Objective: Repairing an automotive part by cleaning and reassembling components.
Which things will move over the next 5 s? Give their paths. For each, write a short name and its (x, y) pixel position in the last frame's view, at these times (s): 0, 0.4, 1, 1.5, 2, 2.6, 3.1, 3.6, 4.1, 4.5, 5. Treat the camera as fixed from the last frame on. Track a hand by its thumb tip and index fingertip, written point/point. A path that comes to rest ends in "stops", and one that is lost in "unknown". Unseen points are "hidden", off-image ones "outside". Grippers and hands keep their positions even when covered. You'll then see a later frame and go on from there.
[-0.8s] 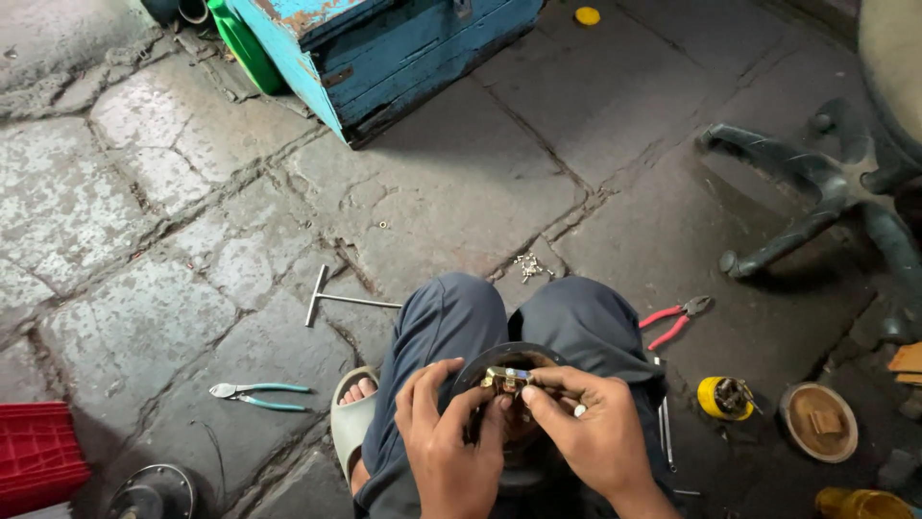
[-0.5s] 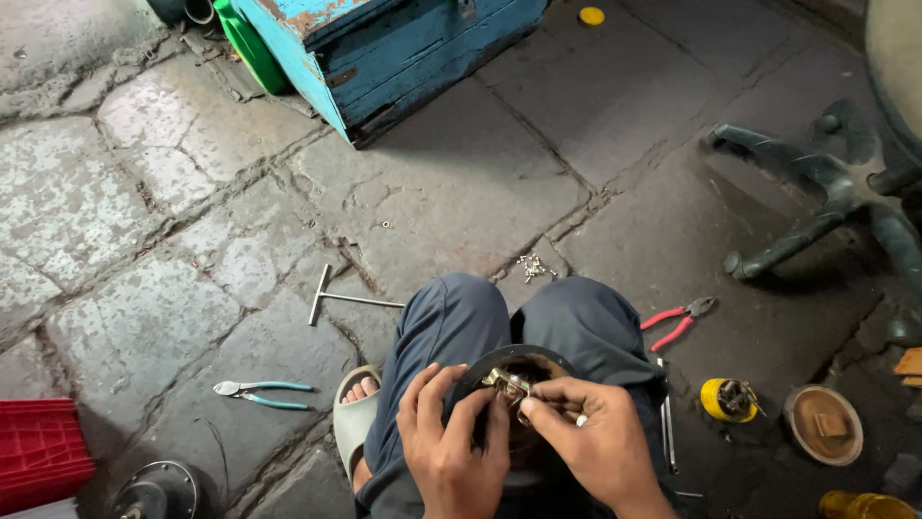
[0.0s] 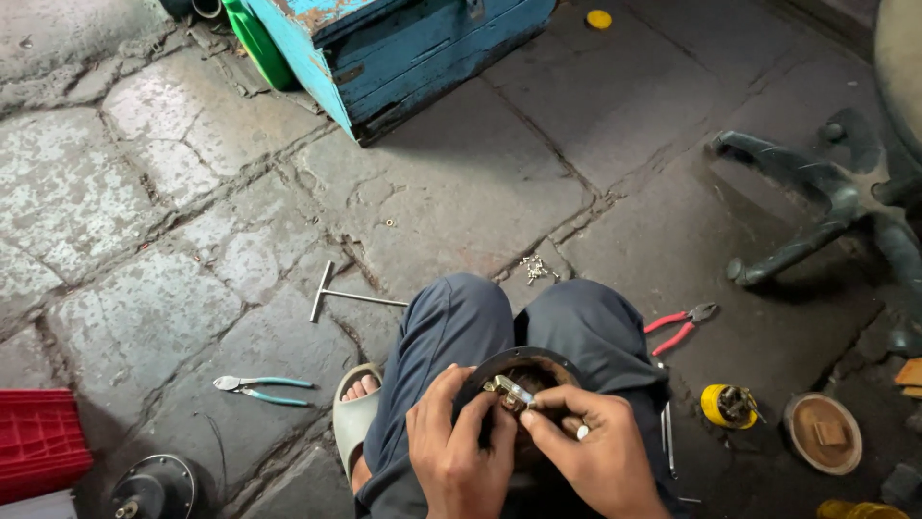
small metal contact breaker assembly: (510, 391) (514, 397) (513, 401) (517, 398) (517, 402) (516, 402) (525, 418) (526, 416) (522, 406) (525, 403) (532, 406)
short black wire with ring terminals: (575, 427) (571, 407) (585, 411) hidden hidden (649, 449) (593, 460) (581, 467) (582, 429) (567, 395) (563, 426)
left hand: (500, 408)/(488, 396) (500, 410)/(487, 392) (502, 415)/(490, 399) (506, 410)/(494, 401) (509, 409)/(495, 399) (504, 408)/(491, 398) (512, 429)/(499, 410) (513, 430)/(498, 409) (513, 415)/(499, 403) (515, 412)/(505, 402) (521, 418)/(510, 409)
right hand: (530, 420)/(530, 410) (533, 392)/(511, 370) (546, 403)/(530, 382) (553, 420)/(539, 395) (528, 414)/(517, 385) (623, 453)/(612, 442) (616, 442)/(603, 431) (592, 439)/(581, 428) (587, 433)/(588, 422) (574, 422)/(571, 408) (556, 430)/(545, 420)

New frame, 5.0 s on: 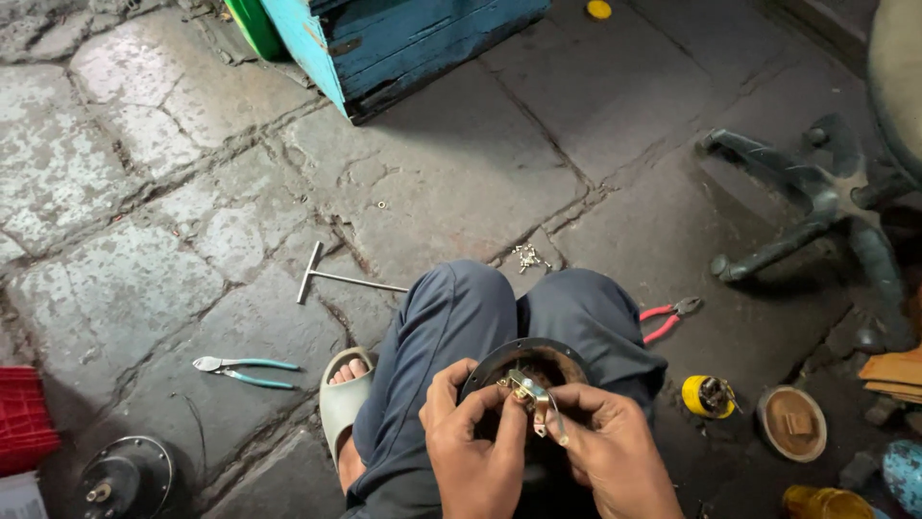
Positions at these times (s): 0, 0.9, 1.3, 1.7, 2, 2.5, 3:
small metal contact breaker assembly: (527, 389) (547, 389) (548, 389) (546, 391) (542, 394) (520, 395) (513, 393)
short black wire with ring terminals: (556, 409) (599, 414) (603, 416) (598, 418) (586, 433) (538, 442) (551, 440)
right hand: (550, 413)/(539, 404) (575, 413)/(565, 398) (581, 412)/(568, 392) (571, 416)/(556, 396) (561, 412)/(550, 401) (544, 416)/(537, 399) (555, 413)/(554, 399)

